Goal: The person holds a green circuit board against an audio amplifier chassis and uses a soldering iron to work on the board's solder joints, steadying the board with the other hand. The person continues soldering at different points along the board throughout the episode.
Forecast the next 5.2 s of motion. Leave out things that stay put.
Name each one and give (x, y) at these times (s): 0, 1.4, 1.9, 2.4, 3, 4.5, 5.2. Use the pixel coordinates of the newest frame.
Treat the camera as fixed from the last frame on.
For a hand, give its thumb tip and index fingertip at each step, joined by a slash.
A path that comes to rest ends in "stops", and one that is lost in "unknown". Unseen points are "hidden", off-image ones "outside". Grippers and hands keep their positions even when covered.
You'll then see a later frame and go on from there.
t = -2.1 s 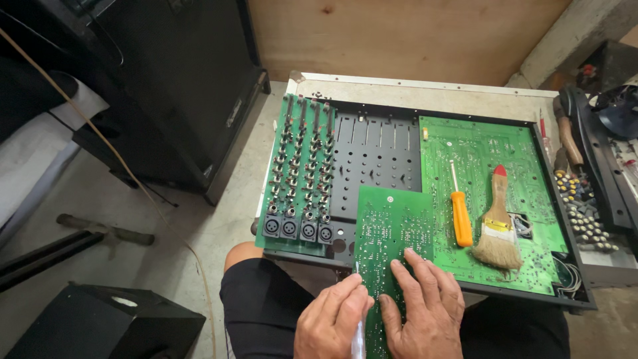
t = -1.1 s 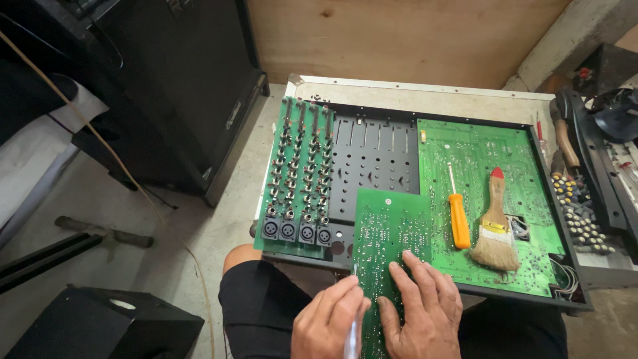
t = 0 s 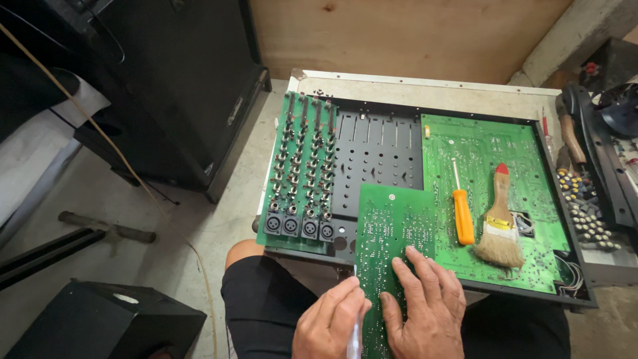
clear tester screwdriver with red cap: (355, 326) (354, 332) (356, 331) (354, 341) (345, 331) (306, 278) (352, 329)
left hand: (367, 302)/(359, 290) (369, 311)/(359, 301) (368, 307)/(359, 296) (369, 321)/(358, 312) (361, 308)/(353, 298) (338, 276)/(340, 273) (371, 308)/(360, 298)

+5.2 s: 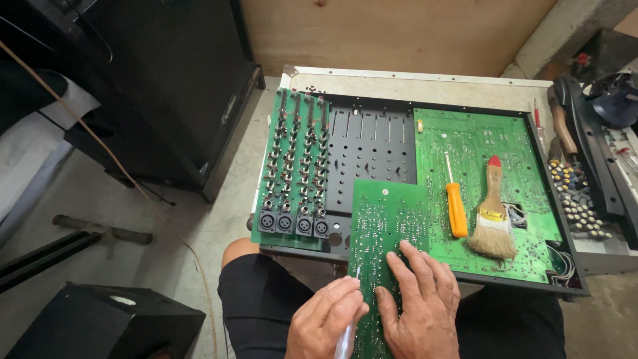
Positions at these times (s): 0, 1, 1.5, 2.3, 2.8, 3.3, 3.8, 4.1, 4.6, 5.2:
clear tester screwdriver with red cap: (349, 324) (345, 317) (336, 312) (350, 322) (332, 312) (336, 315) (333, 312) (331, 312) (320, 294) (344, 338)
left hand: (367, 302)/(357, 293) (362, 299)/(355, 285) (359, 289)/(349, 277) (364, 301)/(358, 289) (356, 291)/(347, 280) (355, 296)/(352, 282) (353, 296)/(351, 282) (355, 296)/(351, 280) (354, 284)/(342, 269) (363, 323)/(353, 310)

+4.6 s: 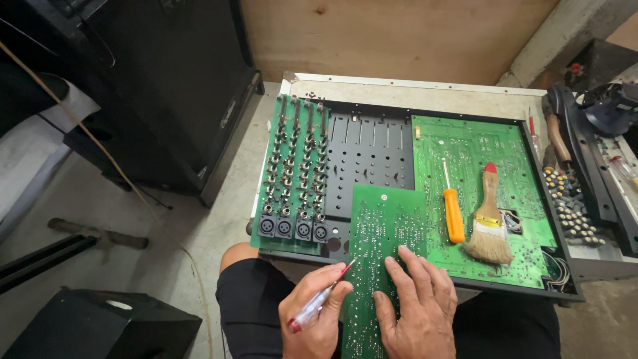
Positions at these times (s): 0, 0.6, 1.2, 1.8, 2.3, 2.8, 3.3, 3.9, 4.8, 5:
clear tester screwdriver with red cap: (318, 299) (341, 343) (343, 349) (331, 329) (344, 345) (340, 338) (346, 341) (342, 337) (348, 335) (347, 334)
left hand: (351, 289)/(340, 274) (361, 328)/(351, 315) (359, 334)/(349, 314) (353, 316)/(347, 301) (360, 329)/(352, 314) (357, 321)/(349, 304) (362, 323)/(353, 307) (358, 321)/(348, 304) (367, 320)/(355, 304) (366, 319)/(354, 303)

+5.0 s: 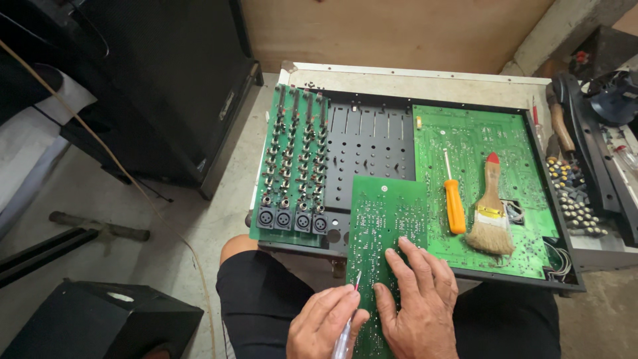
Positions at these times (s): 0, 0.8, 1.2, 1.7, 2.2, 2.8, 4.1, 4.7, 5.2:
clear tester screwdriver with red cap: (348, 325) (344, 326) (344, 326) (335, 318) (315, 312) (346, 320) (353, 322) (354, 339) (349, 343)
left hand: (367, 310)/(355, 294) (363, 309)/(352, 293) (357, 311)/(353, 294) (354, 303)/(351, 287) (341, 299)/(341, 282) (362, 306)/(355, 288) (369, 305)/(361, 288) (374, 319)/(362, 307) (365, 328)/(356, 313)

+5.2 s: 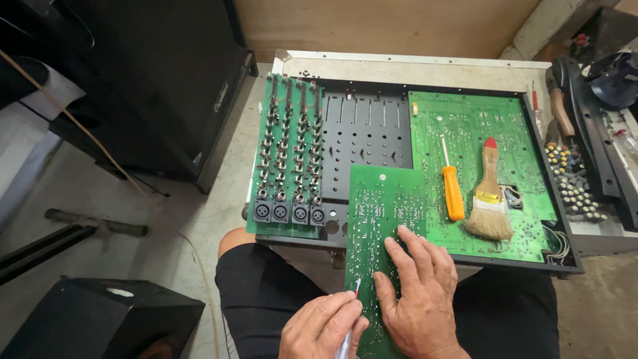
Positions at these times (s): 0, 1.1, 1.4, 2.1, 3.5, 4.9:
clear tester screwdriver with red cap: (349, 332) (336, 332) (336, 327) (314, 318) (346, 330) (326, 312)
left hand: (365, 317)/(355, 303) (352, 314)/(349, 301) (351, 309)/(348, 297) (343, 305)/(336, 289) (355, 312)/(357, 299) (354, 293)/(344, 281)

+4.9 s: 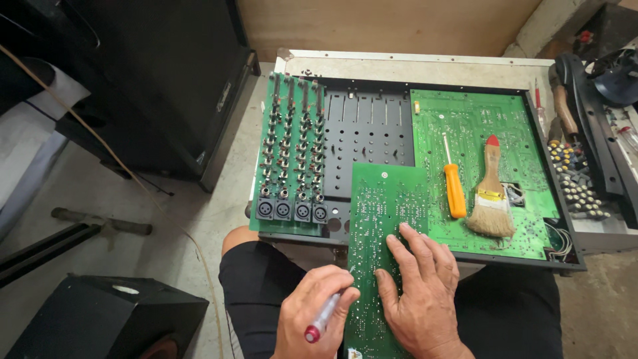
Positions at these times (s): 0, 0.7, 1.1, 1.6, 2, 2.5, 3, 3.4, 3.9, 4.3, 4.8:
clear tester screwdriver with red cap: (328, 309) (295, 278) (302, 285) (301, 280) (300, 275) (291, 276) (323, 310) (352, 321) (355, 321) (357, 322) (345, 321)
left hand: (356, 290)/(346, 278) (321, 269)/(325, 261) (332, 282)/(327, 265) (329, 277)/(328, 268) (331, 276)/(333, 266) (318, 271)/(322, 262) (346, 296)/(342, 281) (353, 317)/(358, 300) (356, 318)/(359, 299) (357, 320)/(362, 299) (354, 310)/(353, 295)

